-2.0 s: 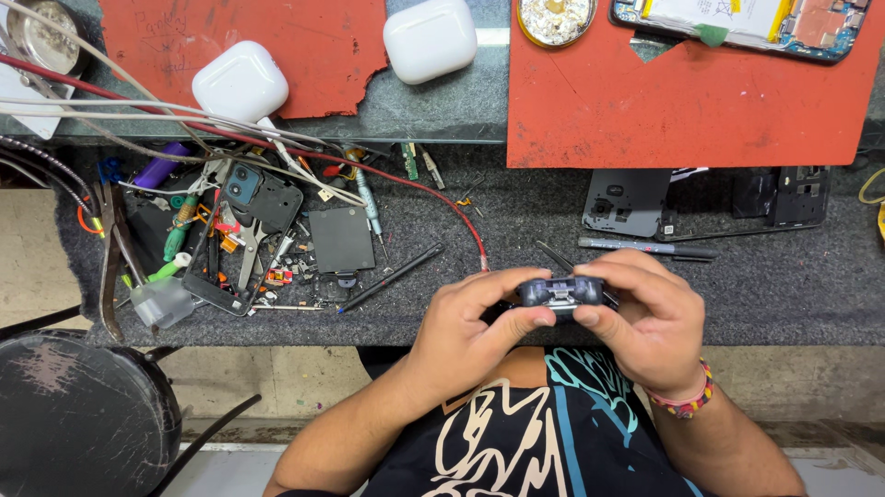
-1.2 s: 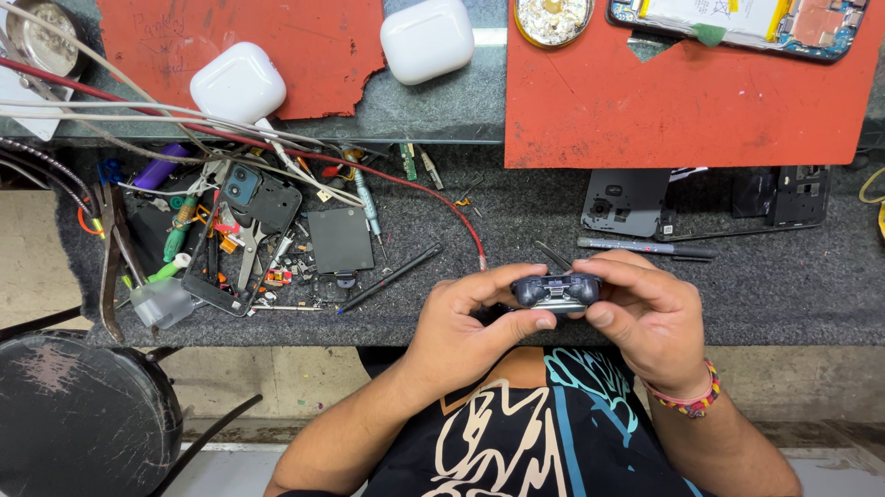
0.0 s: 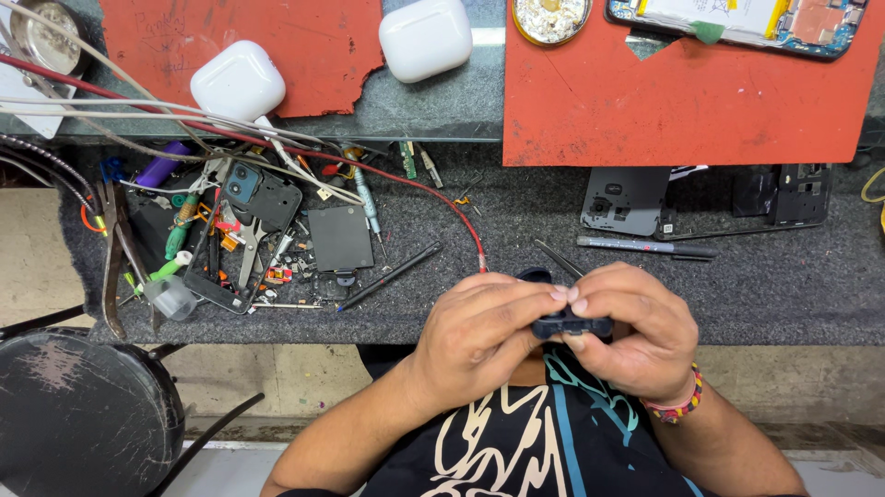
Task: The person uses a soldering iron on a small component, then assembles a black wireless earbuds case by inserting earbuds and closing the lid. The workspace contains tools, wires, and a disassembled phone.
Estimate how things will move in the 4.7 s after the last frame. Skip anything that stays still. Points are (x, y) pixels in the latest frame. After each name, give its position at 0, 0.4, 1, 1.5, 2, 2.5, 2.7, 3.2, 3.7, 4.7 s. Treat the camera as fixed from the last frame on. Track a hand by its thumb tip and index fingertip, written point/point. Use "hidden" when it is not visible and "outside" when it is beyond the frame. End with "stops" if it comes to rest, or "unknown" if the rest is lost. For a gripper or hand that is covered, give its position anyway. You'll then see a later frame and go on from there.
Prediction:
black earbud case inner tray with battery: (571, 324) (560, 300) (559, 307) (577, 296) (571, 284) (571, 284) (571, 284) (577, 292) (576, 294) (564, 301)
left hand: (539, 329)/(558, 297) (517, 311)/(547, 291) (524, 293)/(533, 263) (549, 328)/(556, 278) (551, 321)/(550, 280) (552, 321)/(550, 282) (553, 325)/(548, 282) (555, 331)/(558, 288) (552, 325)/(557, 285) (543, 322)/(531, 268)
right hand: (564, 332)/(581, 307) (558, 329)/(581, 281) (564, 320)/(595, 296) (578, 308)/(608, 298) (576, 294)/(599, 286) (579, 299)/(616, 290) (579, 301)/(615, 299) (604, 298)/(610, 269) (602, 306)/(607, 279) (588, 319)/(598, 276)

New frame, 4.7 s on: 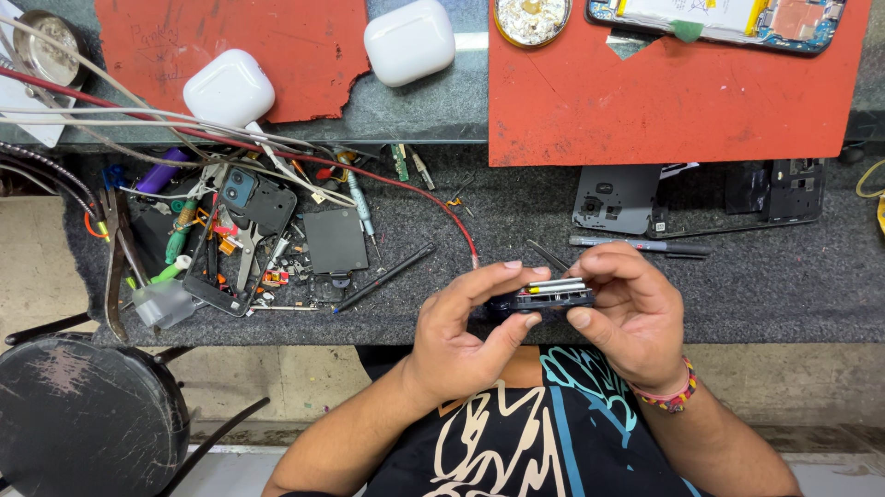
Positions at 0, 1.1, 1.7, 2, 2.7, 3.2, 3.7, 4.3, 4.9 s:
black earbud case inner tray with battery: (552, 297) (556, 319) (553, 311) (544, 294) (611, 235) (605, 236) (581, 243) (580, 237) (563, 251)
black oval earbud case lid: hidden hidden hidden hidden hidden (505, 268) (469, 251) (510, 274) (499, 279)
left hand: (531, 318)/(516, 265) (529, 326)/(528, 304) (522, 323)/(544, 289) (526, 311)/(524, 258) (502, 286)/(494, 243) (504, 273)/(494, 259) (466, 246)/(457, 225) (505, 268)/(497, 227) (493, 264)/(492, 251)
right hand: (577, 315)/(586, 272) (567, 337)/(576, 304) (565, 321)/(581, 305) (557, 314)/(568, 279) (637, 247)/(636, 219) (618, 247)/(624, 222) (587, 247)/(601, 227) (525, 319)/(537, 260) (572, 272)/(581, 237)

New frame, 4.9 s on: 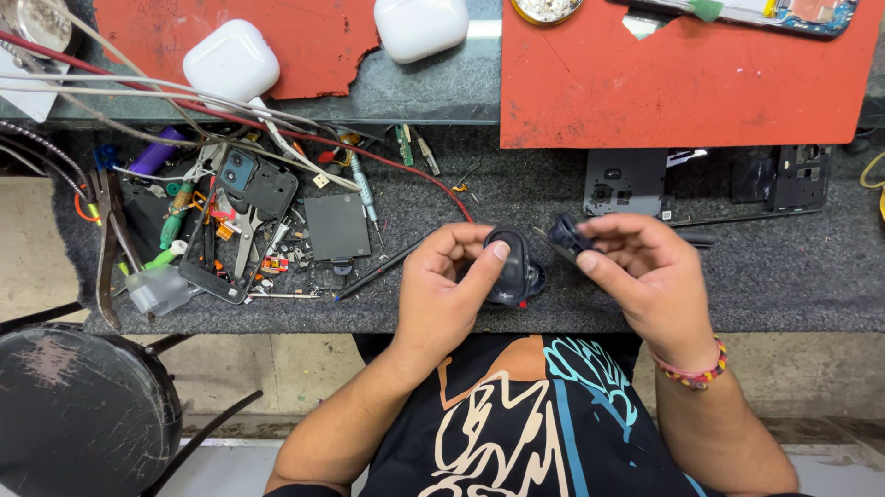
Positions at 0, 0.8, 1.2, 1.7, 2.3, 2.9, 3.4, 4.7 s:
black earbud case inner tray with battery: (571, 239) (508, 241) (517, 251) (525, 258) (539, 266) (535, 267) stops
black oval earbud case lid: (506, 266) (532, 274) (544, 282) (560, 273) (570, 259) (572, 257) (569, 258) (547, 266)
left hand: (501, 251)/(500, 238) (508, 252)/(513, 260) (526, 264)/(532, 268) (514, 262)/(535, 237) (527, 276)/(525, 222) (535, 283)/(527, 234) (536, 285)/(526, 238) (529, 288)/(528, 233)
right hand: (580, 260)/(590, 225) (557, 280)/(558, 264) (575, 279)/(542, 265) (588, 296)/(562, 260) (586, 289)/(583, 245) (568, 281)/(595, 239) (566, 282)/(595, 243) (563, 292)/(558, 256)

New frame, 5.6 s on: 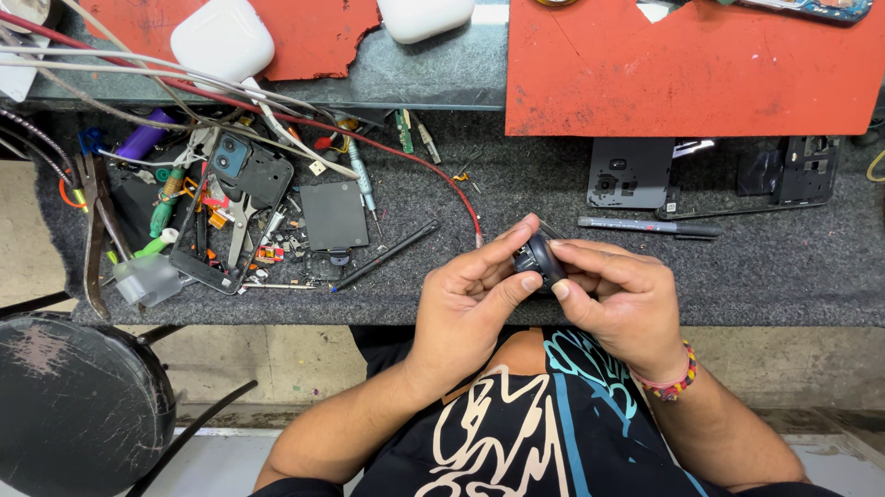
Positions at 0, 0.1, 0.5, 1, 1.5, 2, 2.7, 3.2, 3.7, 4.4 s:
left hand: (528, 282)/(529, 229) (529, 280)/(530, 229) (532, 284)/(534, 230) (532, 284)/(532, 229) (533, 279)/(531, 225) (532, 278)/(530, 223) (530, 280)/(529, 225) (527, 284)/(524, 231) (514, 267)/(515, 217) (532, 294)/(530, 244)

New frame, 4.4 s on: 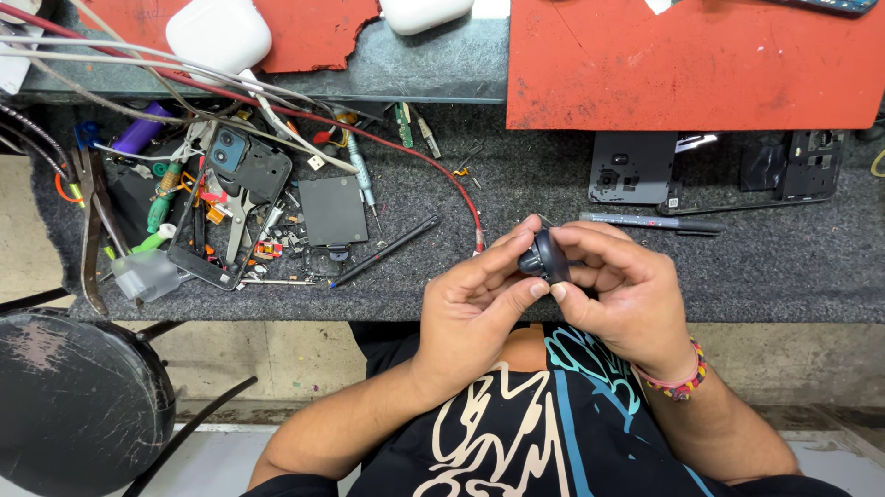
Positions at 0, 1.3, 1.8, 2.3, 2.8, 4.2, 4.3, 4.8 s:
black earbud case inner tray with battery: (532, 261) (536, 261) (536, 265) (523, 254) (530, 261) (562, 272) (565, 279) (569, 307)
black oval earbud case lid: (552, 255) (556, 253) (552, 258) (535, 243) (545, 250) (552, 293) (559, 298) (563, 325)
left hand: (533, 288)/(532, 238) (539, 293)/(531, 244) (538, 294)/(536, 246) (523, 273)/(504, 210) (525, 269)/(516, 219) (549, 311)/(551, 270) (550, 315)/(549, 279) (555, 345)/(552, 315)
right hand: (557, 288)/(556, 236) (556, 285)/(571, 257) (569, 290)/(570, 264) (539, 300)/(547, 239) (539, 288)/(555, 240) (553, 293)/(588, 279) (568, 304)/(598, 269) (584, 339)/(599, 298)

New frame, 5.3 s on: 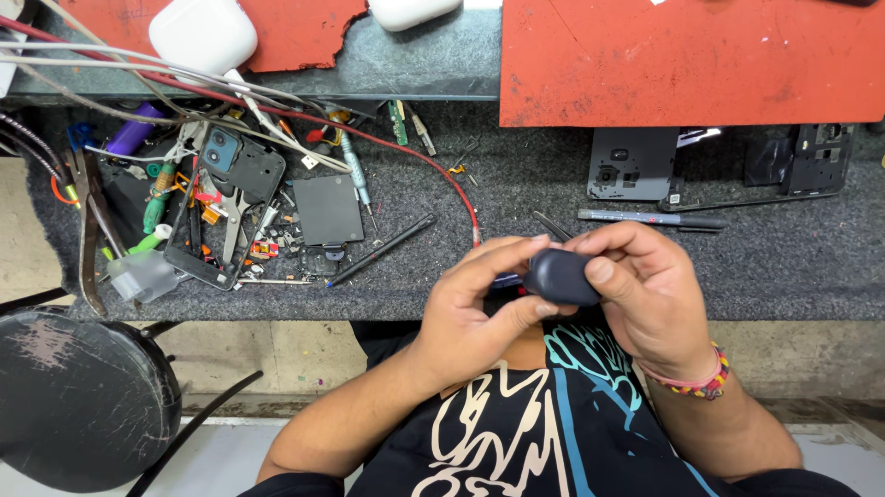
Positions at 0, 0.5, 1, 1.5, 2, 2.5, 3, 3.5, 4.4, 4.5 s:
black earbud case inner tray with battery: (550, 287) (538, 267) (543, 277) (549, 295) (551, 298) (543, 275) stops
black oval earbud case lid: (564, 277) (562, 276) (564, 279) (570, 296) (573, 301) (579, 284) (568, 273) (576, 271) stops
left hand: (551, 309)/(546, 242) (543, 300)/(546, 244) (546, 309)/(547, 256) (546, 316)/(556, 267) (541, 318)/(553, 273) (543, 304)/(543, 251) (542, 298)/(543, 246) (542, 299)/(541, 245) (540, 300)/(527, 252) (541, 298)/(528, 250)
right hand: (598, 262)/(586, 249) (582, 304)/(567, 247) (570, 314)/(568, 252) (572, 327)/(579, 270) (574, 324)/(587, 276) (572, 318)/(586, 257) (575, 311)/(577, 252) (572, 303)/(588, 242) stops

